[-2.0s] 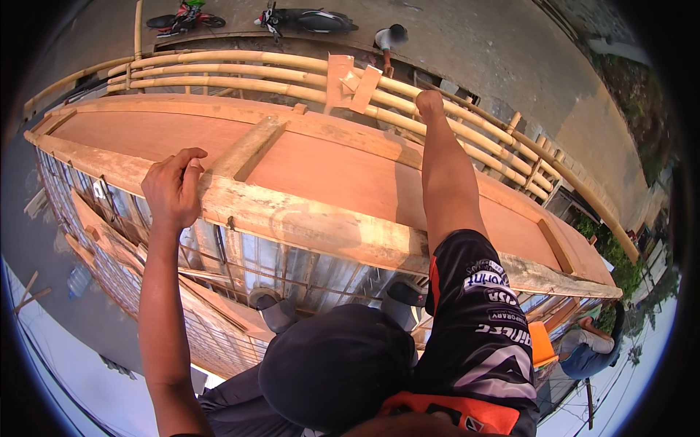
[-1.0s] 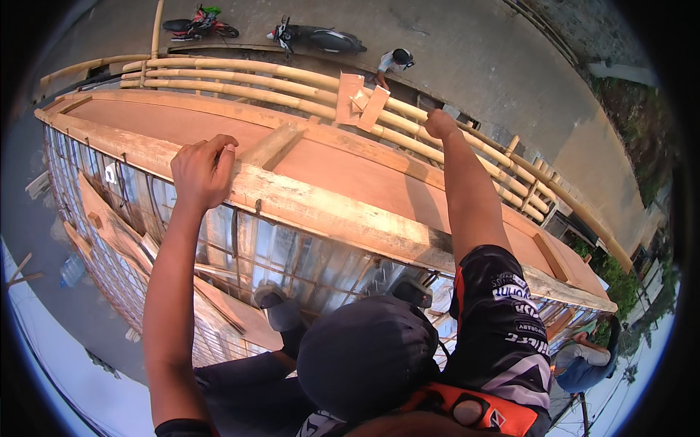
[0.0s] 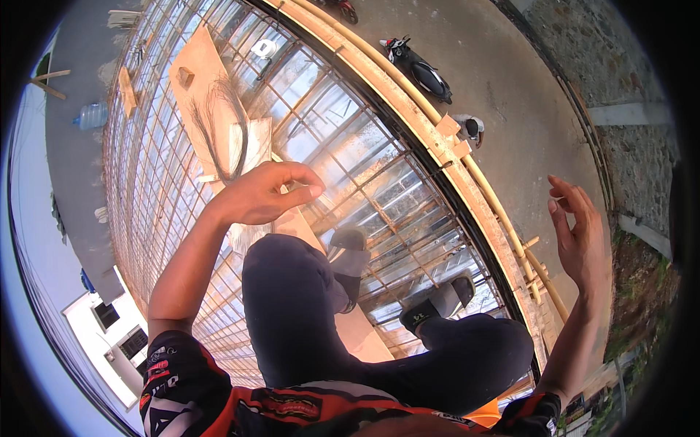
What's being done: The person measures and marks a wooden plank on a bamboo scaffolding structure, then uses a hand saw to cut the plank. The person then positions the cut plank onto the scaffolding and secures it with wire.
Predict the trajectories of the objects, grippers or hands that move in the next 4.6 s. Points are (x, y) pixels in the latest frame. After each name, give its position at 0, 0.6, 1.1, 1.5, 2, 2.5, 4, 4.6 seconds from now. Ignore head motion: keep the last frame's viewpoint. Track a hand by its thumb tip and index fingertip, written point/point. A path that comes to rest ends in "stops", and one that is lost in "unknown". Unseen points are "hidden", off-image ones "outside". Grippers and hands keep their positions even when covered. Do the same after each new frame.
long plywood plank: (260, 202) (260, 202) (260, 202) (260, 202) (260, 202) (260, 202) (228, 196) (209, 172)
thin wooden strips: (303, 185) (303, 185) (303, 185) (303, 185) (303, 185) (296, 190) (190, 173) (190, 173)
left hand: (318, 192)/(319, 189) (403, 353)/(376, 348) unknown
right hand: (552, 208)/(552, 183) (415, 359)/(424, 345) (400, 374)/(407, 360) (369, 366)/(375, 357) (360, 362)/(365, 353) (360, 355)/(365, 346) (360, 333)/(362, 323) (361, 329)/(365, 323)

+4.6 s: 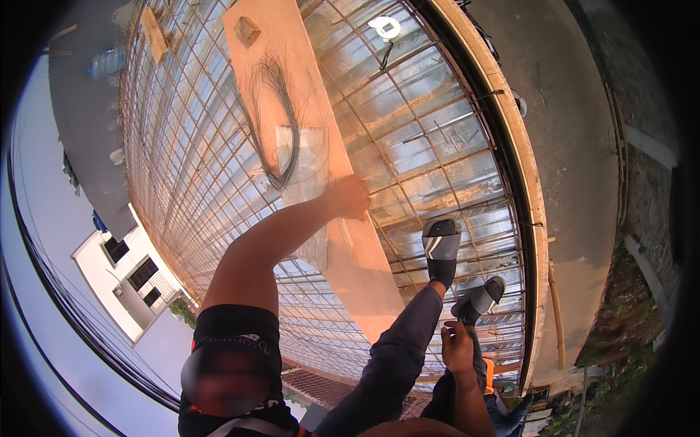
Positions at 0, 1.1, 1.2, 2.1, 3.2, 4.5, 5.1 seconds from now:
long plywood plank: (317, 175) (231, 201) (223, 199) (383, 299) stops
left hand: (362, 226)/(354, 205) (280, 239)/(272, 224) (267, 232)/(261, 217) (284, 130)/(287, 121) (369, 123)/(409, 102) (404, 237)/(478, 239) unknown
right hand: (445, 330)/(447, 325) (474, 246)/(478, 243) (467, 226)/(470, 224) (387, 262)/(388, 264) (407, 160)/(396, 152) (525, 228)/(523, 232) (535, 223)/(534, 227)

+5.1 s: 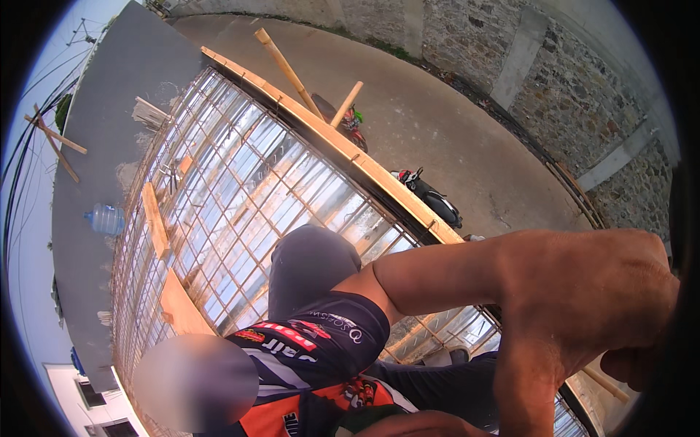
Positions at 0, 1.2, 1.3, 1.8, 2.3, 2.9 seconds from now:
left hand: (550, 435)/(614, 380) (540, 333)/(545, 325) (533, 351)/(536, 346) (537, 358)/(535, 352) stops
right hand: (552, 347)/(553, 350) (537, 353)/(542, 356) (535, 359)/(541, 360) (535, 364)/(541, 361) (531, 361)/(538, 357) (538, 361)/(542, 357)

